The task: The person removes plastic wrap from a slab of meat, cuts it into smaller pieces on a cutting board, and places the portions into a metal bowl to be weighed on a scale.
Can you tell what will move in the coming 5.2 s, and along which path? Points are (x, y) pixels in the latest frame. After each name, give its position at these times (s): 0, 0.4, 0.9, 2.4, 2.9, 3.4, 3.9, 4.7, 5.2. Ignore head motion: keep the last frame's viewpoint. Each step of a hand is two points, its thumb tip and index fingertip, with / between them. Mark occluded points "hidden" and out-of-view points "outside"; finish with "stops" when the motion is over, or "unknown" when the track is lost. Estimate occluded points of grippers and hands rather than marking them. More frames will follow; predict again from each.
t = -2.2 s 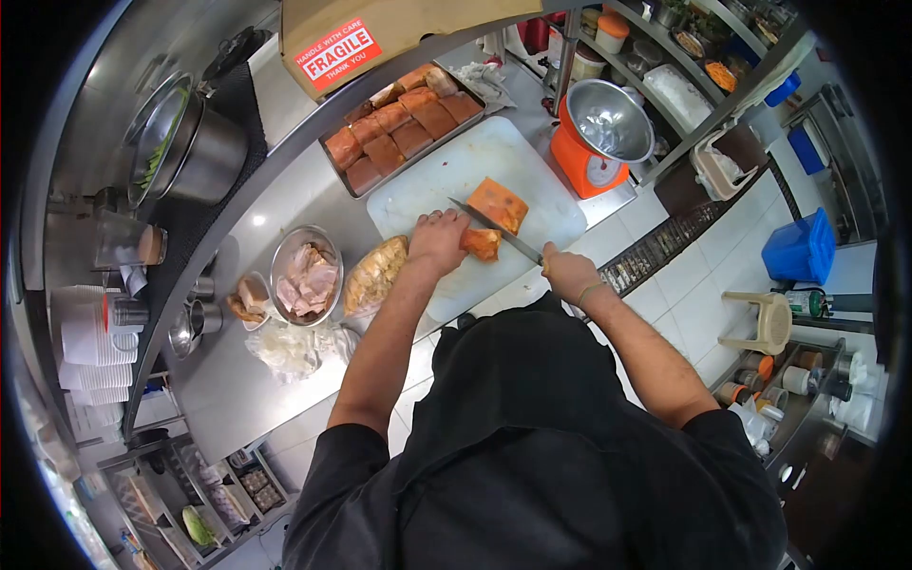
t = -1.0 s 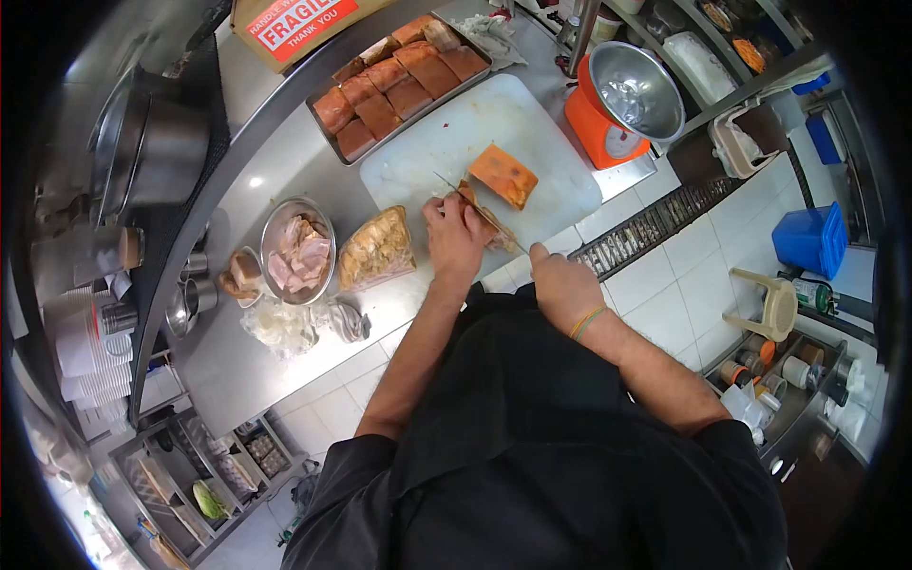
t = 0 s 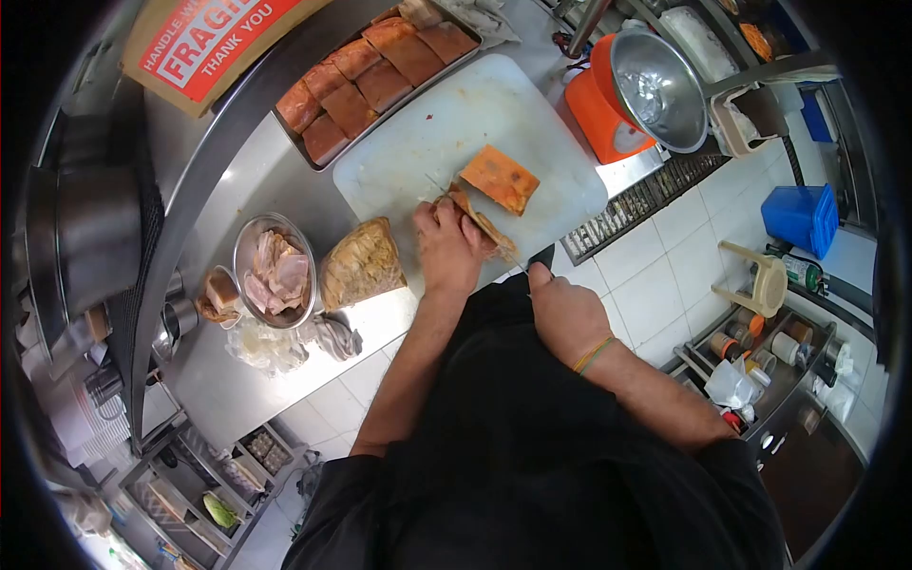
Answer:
yellow-handled kitchen knife: (502, 249) (481, 225) (488, 230) (505, 232) (482, 203) (477, 202) (493, 212) (500, 217) (511, 224)
narrow piece of pork belly: (465, 222) (465, 220) (468, 218) (466, 225) (462, 218) (461, 216) (392, 220) (466, 228) (470, 229)
left hand: (467, 222)/(448, 199) (466, 222)/(447, 200) (468, 220)/(451, 201) (477, 237)/(458, 221) (471, 230)/(450, 211) (471, 231)/(457, 205) (394, 199)/(393, 186) (443, 203)/(425, 228) (473, 252)/(458, 222)
right hand: (545, 296)/(546, 288) (527, 274)/(529, 267) (531, 273)/(533, 267) (548, 276)/(547, 267) (519, 248)/(520, 238) (516, 245)/(517, 238) (530, 255)/(536, 230) (535, 263)/(543, 240) (549, 270)/(558, 253)

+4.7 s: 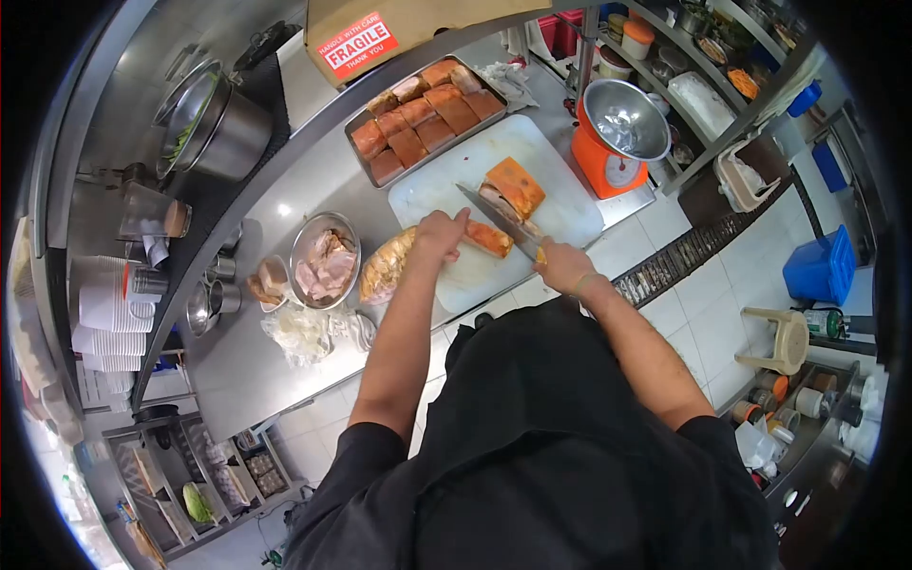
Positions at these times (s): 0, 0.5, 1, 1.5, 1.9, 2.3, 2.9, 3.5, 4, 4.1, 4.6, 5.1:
yellow-handled kitchen knife: (512, 229) (517, 228) (512, 243) (497, 227) (492, 223) (496, 227) (492, 224) (501, 225) (508, 225) (511, 227) (520, 233) (469, 206)
narrow piece of pork belly: (484, 238) (487, 236) (485, 238) (486, 235) (486, 234) (486, 236) (486, 239) (465, 228) (608, 104) (651, 97) (644, 120) (645, 116)
left hand: (468, 214)/(453, 237) (488, 255)/(479, 231) (494, 249)/(478, 232) (493, 251)/(481, 233) (492, 251)/(480, 231) (493, 254)/(482, 236) (496, 250)/(484, 228) (478, 231)/(470, 221) (616, 120)/(601, 104) (658, 113)/(638, 97) (641, 137)/(621, 114) (643, 138)/(624, 105)
right hand: (538, 268)/(547, 252) (547, 267)/(555, 255) (552, 277)/(553, 273) (532, 258)/(532, 254) (528, 258)/(529, 254) (531, 264)/(532, 259) (523, 259)/(527, 252) (535, 254)/(539, 239) (536, 256)/(537, 236) (537, 256)/(537, 238) (540, 256)/(533, 237) (538, 252)/(533, 245)

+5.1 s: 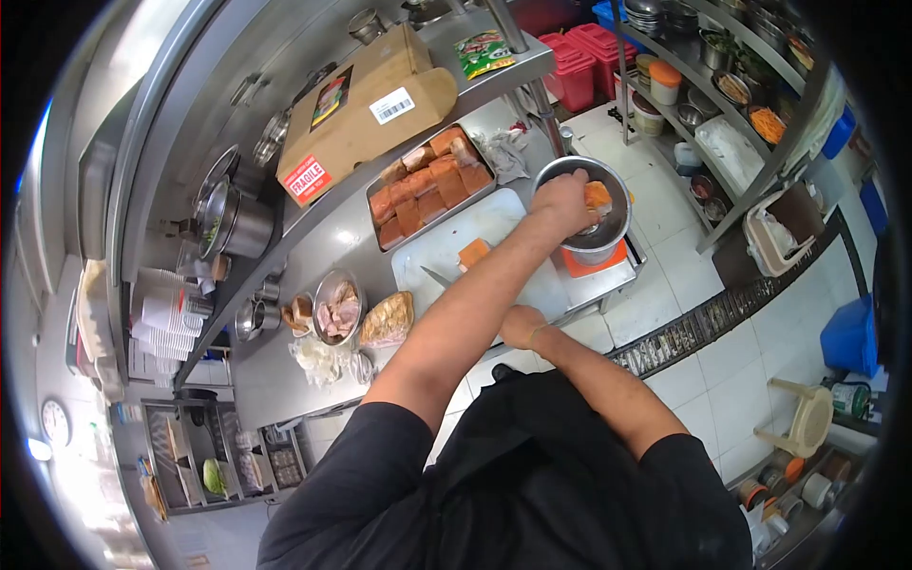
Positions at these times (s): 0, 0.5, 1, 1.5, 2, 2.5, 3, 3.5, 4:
yellow-handled kitchen knife: (442, 281) (441, 281) (460, 293) (479, 306) (467, 299) (491, 318) (491, 306) (512, 299) (517, 285)
narrow piece of pork belly: (596, 198) (597, 196) (595, 198) (481, 198) (400, 259) (420, 272) stops
wide block of pork belly: (475, 255) (475, 255) (475, 255) (475, 255) (475, 255) (475, 255) (476, 222) stops
left hand: (596, 221)/(582, 184) (598, 216)/(588, 180) (605, 211)/(590, 176) (473, 213)/(468, 178) (396, 262)/(395, 239) (469, 263)/(493, 243) (469, 236)/(462, 209) (468, 258)/(457, 243) (472, 294)/(471, 269)
right hand: (499, 327)/(500, 318) (496, 323)/(494, 314) (505, 327)/(504, 320) (494, 330)/(502, 312) (492, 330)/(502, 319) (507, 347)/(519, 336) (514, 339)/(527, 329) (536, 338)/(548, 326) (543, 330)/(553, 315)

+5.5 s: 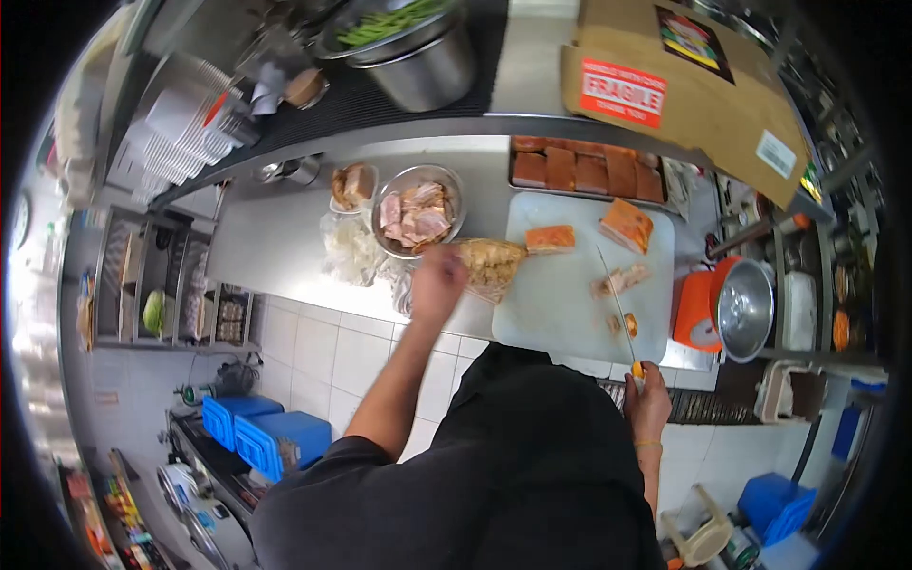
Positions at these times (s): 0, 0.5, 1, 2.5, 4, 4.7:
yellow-handled kitchen knife: (623, 325) (613, 308) (610, 308) (621, 354) (638, 355) (647, 373)
bunch of pork trimmings: (624, 288) (624, 288) (624, 288) (619, 290) (607, 309) (597, 301)
left hand: (456, 262)/(455, 253) (346, 244)/(336, 236) (512, 252)/(494, 227) (622, 318)/(627, 276) (634, 329)/(642, 279) (615, 300)/(615, 292)
right hand: (631, 376)/(645, 364) (625, 355)/(638, 339) (624, 359)/(639, 341) (628, 395)/(635, 385) (630, 393)/(639, 387) (638, 420)/(640, 413)

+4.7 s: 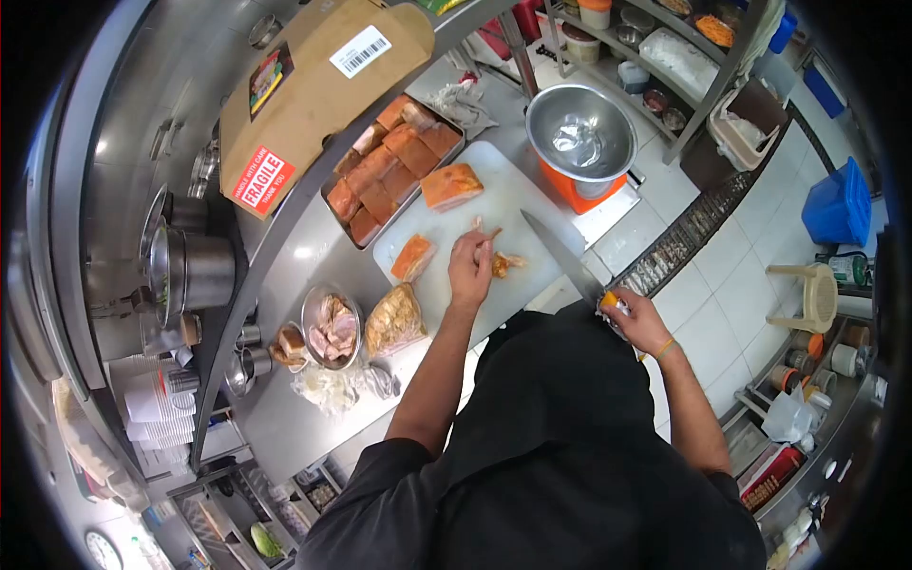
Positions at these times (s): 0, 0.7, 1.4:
yellow-handled kitchen knife: (573, 266) (516, 282) (377, 308)
bunch of pork trimmings: (494, 255) (483, 247) (336, 290)
left hand: (489, 247)/(485, 241) (494, 243)/(486, 226) (321, 279)/(307, 274)
right hand: (604, 308)/(606, 298) (534, 304)/(540, 294) (405, 322)/(406, 305)

